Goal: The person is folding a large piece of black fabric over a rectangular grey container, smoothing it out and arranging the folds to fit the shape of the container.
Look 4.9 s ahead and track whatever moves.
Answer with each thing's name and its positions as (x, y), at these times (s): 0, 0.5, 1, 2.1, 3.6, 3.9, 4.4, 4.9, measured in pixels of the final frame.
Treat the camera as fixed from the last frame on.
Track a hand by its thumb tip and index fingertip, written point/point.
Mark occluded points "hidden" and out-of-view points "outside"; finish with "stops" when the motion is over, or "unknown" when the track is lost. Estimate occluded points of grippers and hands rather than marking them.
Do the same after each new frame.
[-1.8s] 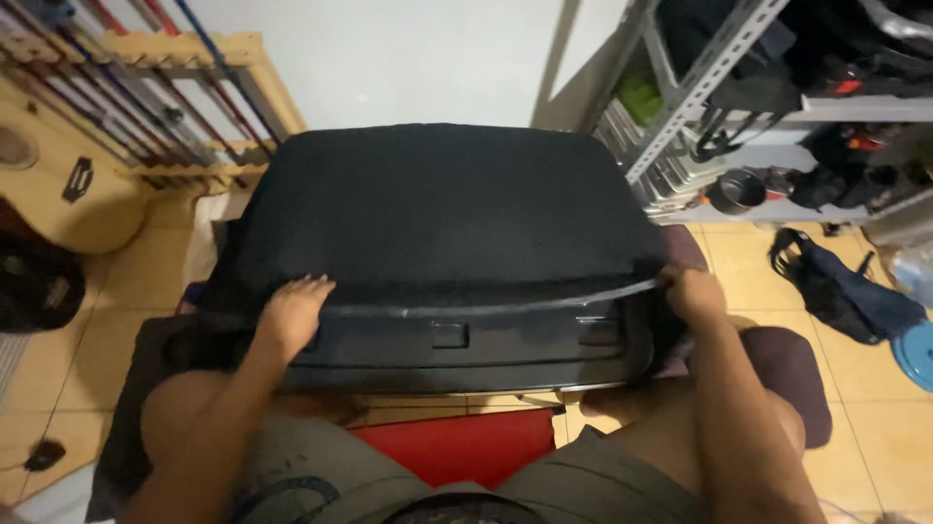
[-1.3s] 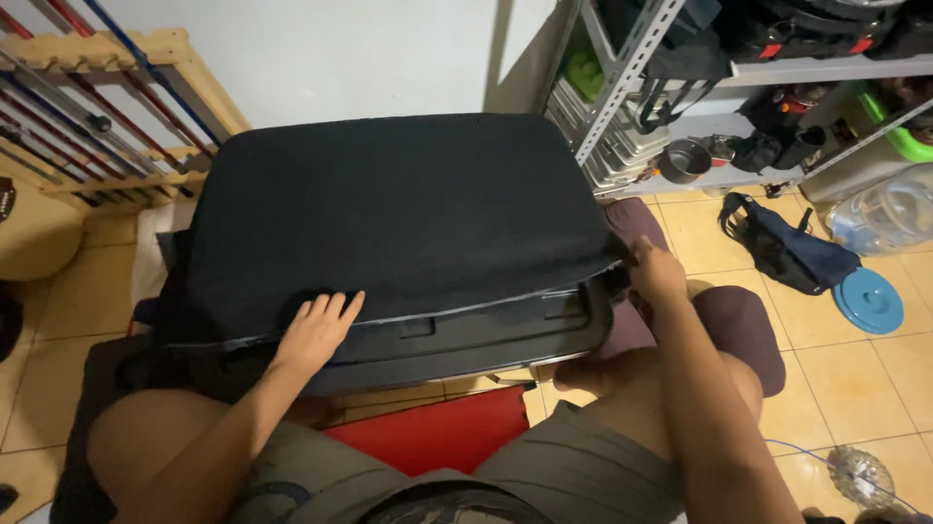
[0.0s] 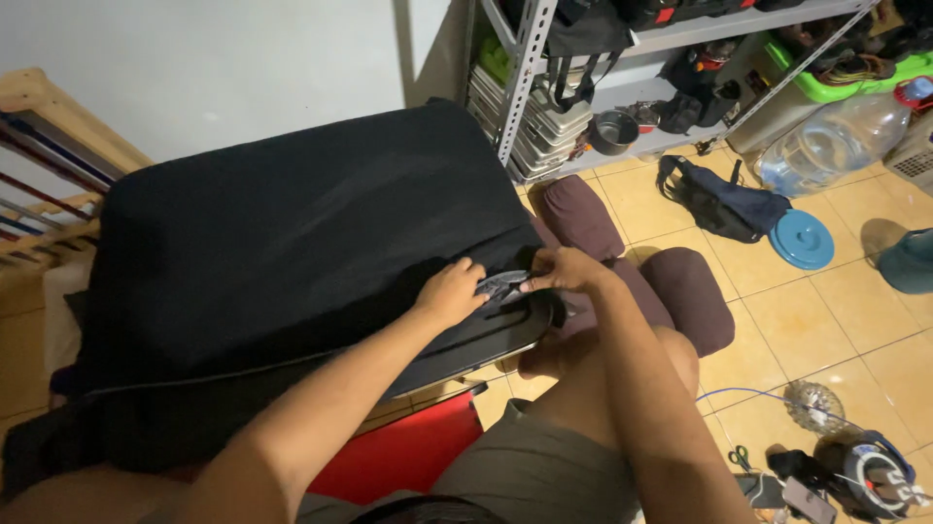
large black fabric with grey lining: (306, 245) (313, 235) (323, 238) (323, 226) (308, 231) (314, 230) (305, 234) (302, 234)
left hand: (481, 295)/(481, 276) (485, 261)/(488, 256) (505, 269)/(507, 264) (376, 313)/(379, 304) (441, 313)/(421, 276) (421, 304)/(418, 282) (385, 324)/(396, 308) (332, 326)/(336, 319)
right hand: (521, 294)/(536, 276) (552, 279)/(555, 268) (606, 239)/(615, 244) (615, 245)/(614, 247) (493, 271)/(502, 236) (495, 270)/(500, 253) (525, 272)/(542, 258) (537, 258)/(540, 262)

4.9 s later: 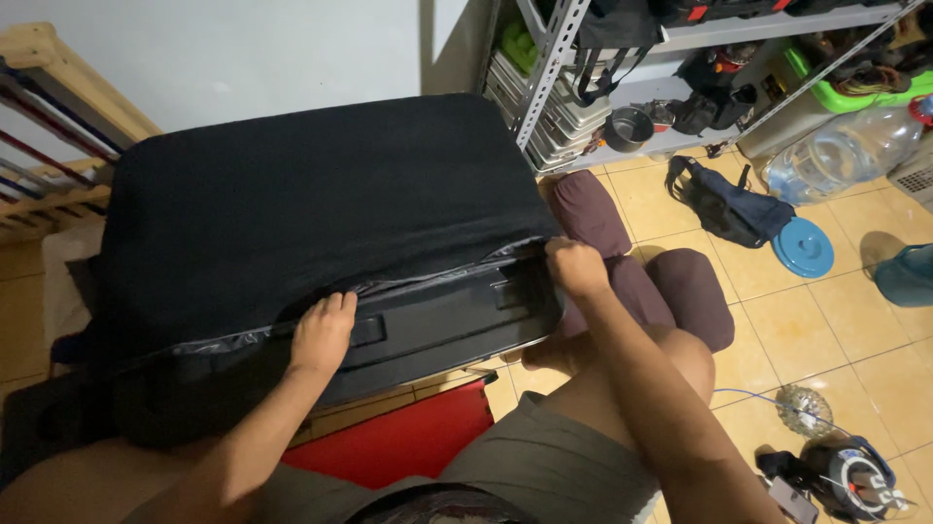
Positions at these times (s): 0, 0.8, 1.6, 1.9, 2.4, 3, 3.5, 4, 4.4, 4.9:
large black fabric with grey lining: (318, 215) (323, 216) (323, 219) (327, 222) (326, 222) (333, 229) (302, 243) (298, 226) (283, 246) (285, 250)
left hand: (344, 311)/(348, 303) (329, 329)/(331, 317) (350, 323)/(351, 309) (323, 348)/(329, 340) (201, 355)/(212, 333) (180, 368)/(187, 350) (141, 367)/(116, 355) (28, 388)/(25, 374) (7, 426)/outside outside
right hand: (552, 252)/(555, 257) (570, 261)/(566, 247) (577, 274)/(576, 279) (577, 280)/(577, 282) (528, 281)/(514, 235) (570, 269)/(570, 243) (174, 386)/(123, 334) (89, 260)/(28, 230) (155, 372)/(132, 364) (276, 380)/(233, 350)

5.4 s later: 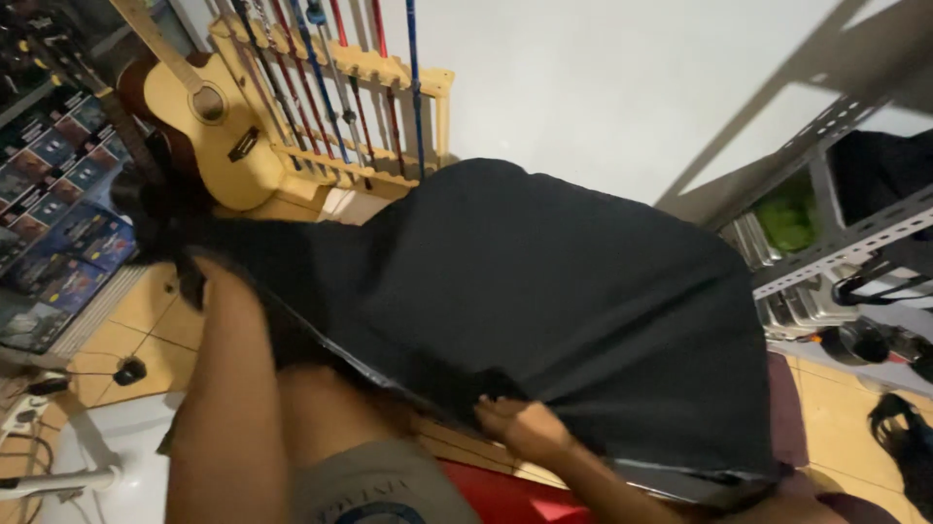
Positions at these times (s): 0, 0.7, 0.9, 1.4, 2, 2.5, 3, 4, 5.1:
large black fabric with grey lining: (547, 298) (616, 284) (623, 306) (622, 316) (601, 300) (580, 309) (647, 308) (608, 307) (559, 256)
left hand: (349, 281)/(341, 254) (572, 390)/(618, 394) (545, 410)/(576, 376) (448, 365)/(439, 329) (375, 296)/(382, 291) (412, 360)/(399, 327) (440, 356)/(434, 338) (407, 333)/(411, 331) (310, 230)/(317, 230)
right hand: (497, 427)/(477, 406) (557, 459)/(542, 438) (654, 408)/(653, 405) (674, 398)/(688, 435) (797, 357)/(801, 326) (696, 481)/(691, 437) outside (733, 425)/(750, 423) (790, 100)/(811, 75)

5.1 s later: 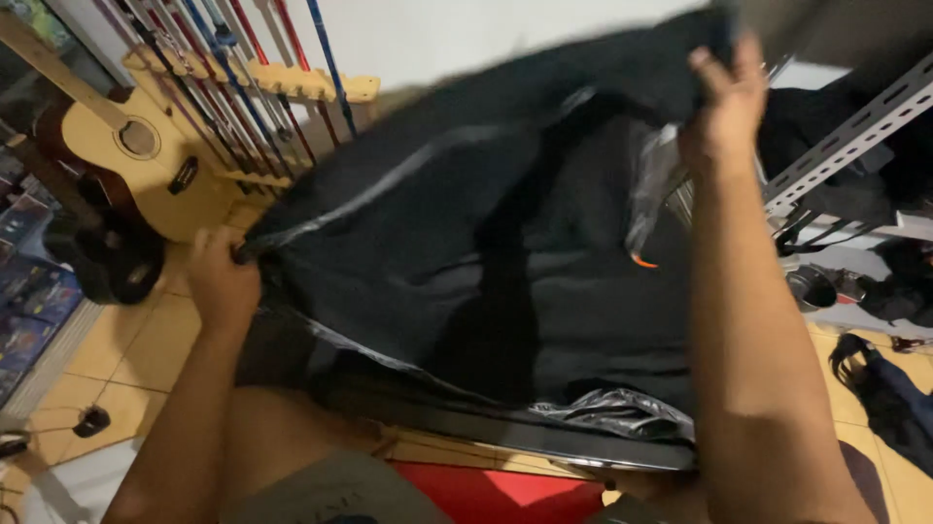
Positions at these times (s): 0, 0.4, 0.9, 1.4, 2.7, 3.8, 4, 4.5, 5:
large black fabric with grey lining: (488, 247) (502, 272) (512, 277) (502, 281) (502, 279) (510, 289) (514, 292) (518, 288) (531, 287)
left hand: (237, 257)/(243, 256) (286, 340)/(280, 328) (255, 336)/(256, 327) (283, 352)/(267, 336) (661, 407)/(668, 406) (700, 411)/(721, 402) (709, 415)/(730, 407) (729, 419)/(741, 413) (631, 394)/(655, 361)
right hand: (684, 64)/(699, 37) (686, 297)/(694, 275) (702, 325)/(712, 326) (686, 430)/(695, 403) (736, 429)/(732, 426) (687, 437)/(698, 432) (740, 422)/(732, 415) (762, 402)/(754, 409) (734, 429)/(714, 423)

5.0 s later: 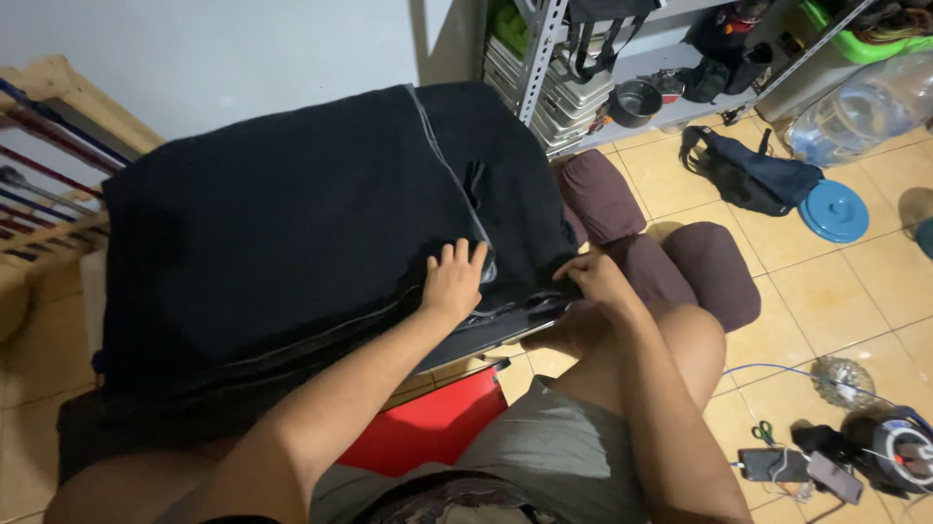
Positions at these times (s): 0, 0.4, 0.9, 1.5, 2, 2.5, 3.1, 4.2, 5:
large black fabric with grey lining: (335, 230) (321, 224) (346, 206) (347, 217) (355, 219) (345, 226) (351, 234) (354, 231) (343, 229)
left hand: (475, 286)/(482, 246) (453, 125)/(447, 118) (559, 261)/(573, 248) (436, 290)/(448, 275) (241, 367)/(239, 348) (176, 408)/(140, 380) (133, 396)/(102, 396) (139, 405)/(128, 380) (139, 422)/(141, 401)
right hand: (571, 273)/(556, 275) (559, 293)/(550, 284) (583, 246)/(571, 247) (565, 246)/(572, 251) (581, 226)/(593, 234) (578, 226)/(592, 236) (590, 236)/(591, 229) (588, 223)/(601, 238) (578, 222)/(592, 231)

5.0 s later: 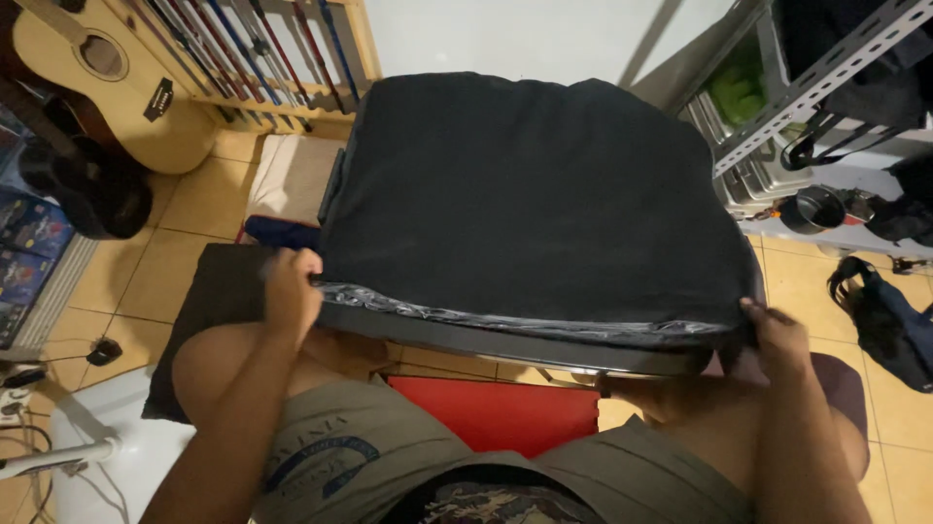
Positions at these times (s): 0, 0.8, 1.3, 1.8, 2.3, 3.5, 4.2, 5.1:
left hand: (301, 289)/(313, 273) (387, 290)/(401, 278) (360, 282)/(379, 256) (385, 289)/(409, 265) (377, 288)/(409, 266) (393, 248)/(387, 238) (333, 286)/(327, 267) (321, 279)/(304, 276)
right hand: (745, 297)/(751, 312) (607, 331)/(602, 277) (699, 307)/(683, 278) (709, 350)/(691, 295) (729, 327)/(721, 292) (693, 311)/(688, 289) (752, 331)/(751, 304) (730, 352)/(740, 342)

